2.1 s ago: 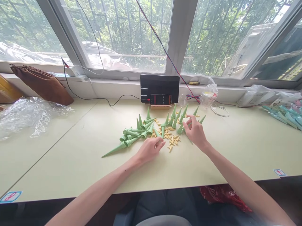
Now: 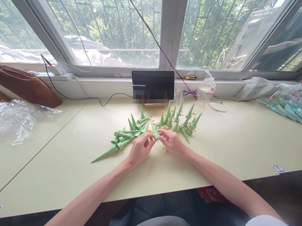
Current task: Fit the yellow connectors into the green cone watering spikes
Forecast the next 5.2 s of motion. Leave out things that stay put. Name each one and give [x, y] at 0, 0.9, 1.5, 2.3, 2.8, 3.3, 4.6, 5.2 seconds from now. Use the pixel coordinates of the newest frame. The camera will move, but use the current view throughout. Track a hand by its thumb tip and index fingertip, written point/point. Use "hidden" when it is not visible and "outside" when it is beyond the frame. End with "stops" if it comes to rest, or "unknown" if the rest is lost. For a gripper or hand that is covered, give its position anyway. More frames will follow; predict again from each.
green cone watering spike: [155, 132] [152, 135] [147, 132] [148, 134] [149, 135] [149, 134] [154, 141] [152, 146]
small yellow connector: hidden hidden hidden hidden hidden [160, 144] [162, 133] [158, 138]
left hand: [155, 140]/[154, 139] [155, 135]/[154, 137] [150, 131]/[149, 135] [151, 133]/[146, 140] [153, 134]/[149, 140] [152, 133]/[149, 139] [153, 143]/[154, 142] [155, 140]/[157, 141]
right hand: [159, 137]/[156, 133] [156, 143]/[156, 134] [158, 139]/[157, 133] [163, 152]/[165, 147] [162, 149]/[163, 146] [161, 147]/[163, 145] [163, 132]/[165, 134] [161, 136]/[161, 137]

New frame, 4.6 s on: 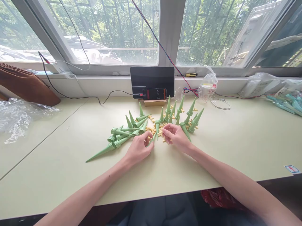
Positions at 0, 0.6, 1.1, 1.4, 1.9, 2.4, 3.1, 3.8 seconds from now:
green cone watering spike: [153, 140] [151, 145] [151, 145] [151, 145] [152, 141] [151, 142] [152, 135] [152, 133]
small yellow connector: [162, 131] [158, 136] [157, 136] [157, 135] [165, 126] [164, 129] [161, 130] [157, 136]
left hand: [153, 142]/[153, 141] [154, 138]/[156, 140] [153, 137]/[155, 138] [153, 137]/[155, 139] [155, 142]/[154, 138] [152, 145]/[156, 139] [154, 135]/[152, 131] [155, 134]/[152, 137]
right hand: [162, 129]/[165, 132] [160, 134]/[161, 135] [159, 136]/[157, 135] [159, 136]/[158, 136] [166, 126]/[166, 130] [165, 126]/[165, 129] [163, 129]/[163, 131] [158, 138]/[160, 137]

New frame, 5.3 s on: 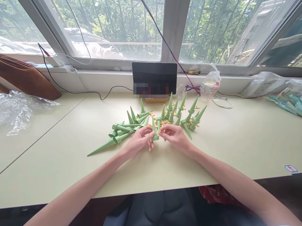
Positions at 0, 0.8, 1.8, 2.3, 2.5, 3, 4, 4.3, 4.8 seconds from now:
small yellow connector: [159, 132] [159, 132] [159, 134] [159, 138] [158, 140] [158, 142] [157, 141] [158, 140] [159, 138]
right hand: [160, 134]/[160, 133] [160, 133]/[161, 133] [159, 135]/[161, 136] [159, 135]/[159, 139] [158, 136]/[158, 140] [158, 138]/[159, 145] [160, 138]/[163, 145] [160, 137]/[164, 144] [160, 135]/[167, 142]

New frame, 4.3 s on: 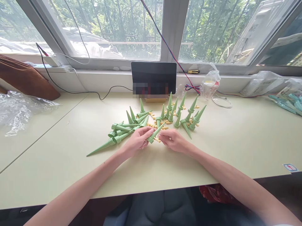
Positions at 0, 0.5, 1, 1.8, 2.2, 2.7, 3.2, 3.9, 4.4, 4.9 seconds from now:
green cone watering spike: [155, 134] [156, 133] [158, 129] [157, 134] [158, 135] [158, 134] [157, 135] [158, 136] [158, 136] [157, 133]
small yellow connector: [158, 140] [159, 138] [161, 132] [162, 132] [161, 132] [160, 131] [159, 131] [158, 133] stops
left hand: [155, 130]/[157, 133] [155, 131]/[157, 131] [158, 136]/[159, 128] [160, 138]/[162, 134] [158, 138]/[161, 135] [158, 136]/[161, 134] [157, 132]/[159, 138] [158, 132]/[160, 139] [158, 133]/[160, 140] [161, 135]/[160, 135]
right hand: [160, 136]/[164, 144] [159, 134]/[167, 142] [162, 128]/[167, 137] [161, 129]/[167, 138] [161, 130]/[164, 138] [161, 128]/[158, 132] [160, 129]/[162, 132] [158, 133]/[163, 135] [159, 132]/[164, 135] [160, 132]/[161, 132]

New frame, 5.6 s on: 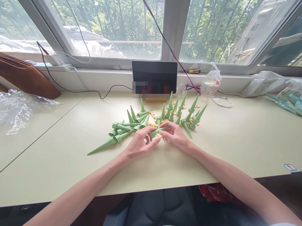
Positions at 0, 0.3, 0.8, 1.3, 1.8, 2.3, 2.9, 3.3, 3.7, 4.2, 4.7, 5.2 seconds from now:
small yellow connector: [159, 136] [161, 134] [159, 129] stops
left hand: [160, 139]/[159, 131] [159, 137]/[161, 129] [157, 134]/[156, 126] [159, 136]/[156, 127] [156, 130]/[155, 125] [157, 132]/[157, 125] [157, 132]/[157, 127] [158, 135]/[157, 125] [157, 133]/[158, 122] [157, 133]/[157, 123] stops

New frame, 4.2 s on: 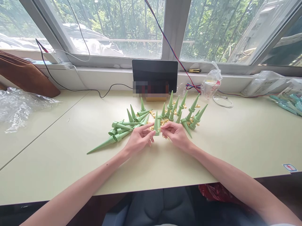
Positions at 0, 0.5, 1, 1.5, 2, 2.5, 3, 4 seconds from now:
left hand: [157, 132]/[157, 123] [157, 131]/[156, 124] [157, 133]/[157, 124] [157, 133]/[157, 125] [157, 133]/[157, 126] [157, 133]/[158, 128] [157, 133]/[160, 129] [156, 131]/[158, 137]

